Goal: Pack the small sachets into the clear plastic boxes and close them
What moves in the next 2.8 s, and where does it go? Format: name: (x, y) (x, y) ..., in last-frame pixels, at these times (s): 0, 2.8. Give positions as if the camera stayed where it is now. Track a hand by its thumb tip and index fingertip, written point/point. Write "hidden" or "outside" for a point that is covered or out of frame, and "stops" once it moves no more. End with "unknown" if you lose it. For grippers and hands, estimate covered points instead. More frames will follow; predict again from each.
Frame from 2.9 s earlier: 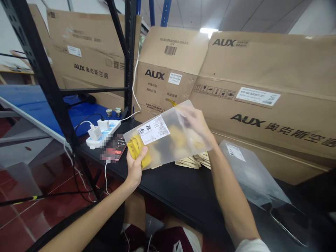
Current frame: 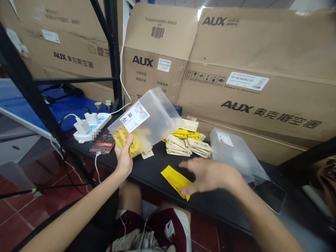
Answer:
clear plastic bag with white label: (146, 124) (158, 129)
left hand: (131, 133)/(125, 127) (145, 139)/(137, 131)
right hand: (178, 187)/(177, 166) (173, 109)/(175, 99)

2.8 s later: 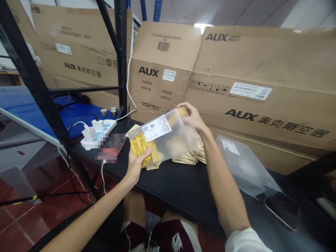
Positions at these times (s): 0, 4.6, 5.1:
clear plastic bag with white label: (164, 138) (153, 131) (151, 129)
left hand: (151, 148)/(143, 139) (142, 143)/(136, 136) (142, 142)/(136, 136)

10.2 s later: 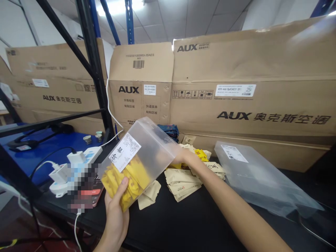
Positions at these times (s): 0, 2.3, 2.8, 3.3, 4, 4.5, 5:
clear plastic bag with white label: (138, 161) (136, 158) (142, 156) (142, 160) (151, 162) (156, 164) (152, 160)
yellow sachet: hidden hidden (168, 131) (155, 148) (166, 170) (167, 176) (170, 152)
left hand: (125, 175)/(118, 167) (127, 173)/(122, 165) (129, 174)/(123, 166) (134, 176)/(125, 165) (139, 180)/(131, 165) (143, 180)/(134, 166) (138, 178)/(133, 166)

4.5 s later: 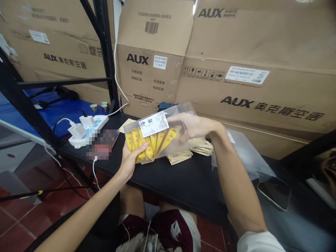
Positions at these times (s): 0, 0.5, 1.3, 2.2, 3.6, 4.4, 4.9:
clear plastic bag with white label: (159, 133) (156, 130) (156, 132) (157, 132) (138, 121) (146, 126) (145, 125)
yellow sachet: (167, 141) (173, 122) (165, 129) hidden hidden hidden hidden
yellow sachet: hidden hidden hidden hidden hidden (175, 134) (188, 106)
left hand: (147, 143)/(139, 133) (144, 140)/(139, 133) (144, 141)/(136, 133) (145, 142)/(136, 134) (130, 134)/(129, 130) (135, 136)/(132, 131) (135, 136)/(132, 131)
right hand: (174, 146)/(157, 131) (179, 128)/(172, 118) (163, 147)/(149, 119) unknown

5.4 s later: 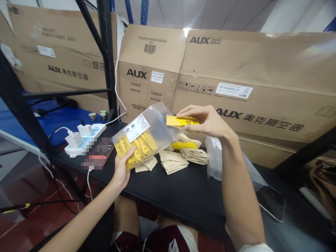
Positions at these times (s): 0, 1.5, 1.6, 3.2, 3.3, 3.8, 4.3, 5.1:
clear plastic bag with white label: (144, 136) (150, 139) (150, 141) (141, 133) (142, 135) (148, 137) (153, 141) (143, 135)
yellow sachet: (182, 122) (157, 141) hidden hidden hidden hidden hidden hidden
yellow sachet: hidden hidden hidden (170, 140) (179, 115) (167, 131) (164, 143) (154, 137)
left hand: (134, 146)/(131, 141) (141, 151)/(132, 141) (142, 151)/(131, 141) (131, 145)/(125, 139) (131, 145)/(126, 139) (137, 148)/(131, 141) (142, 152)/(134, 141) (133, 146)/(127, 140)
right hand: (181, 129)/(177, 119) (155, 144)/(156, 140) unknown

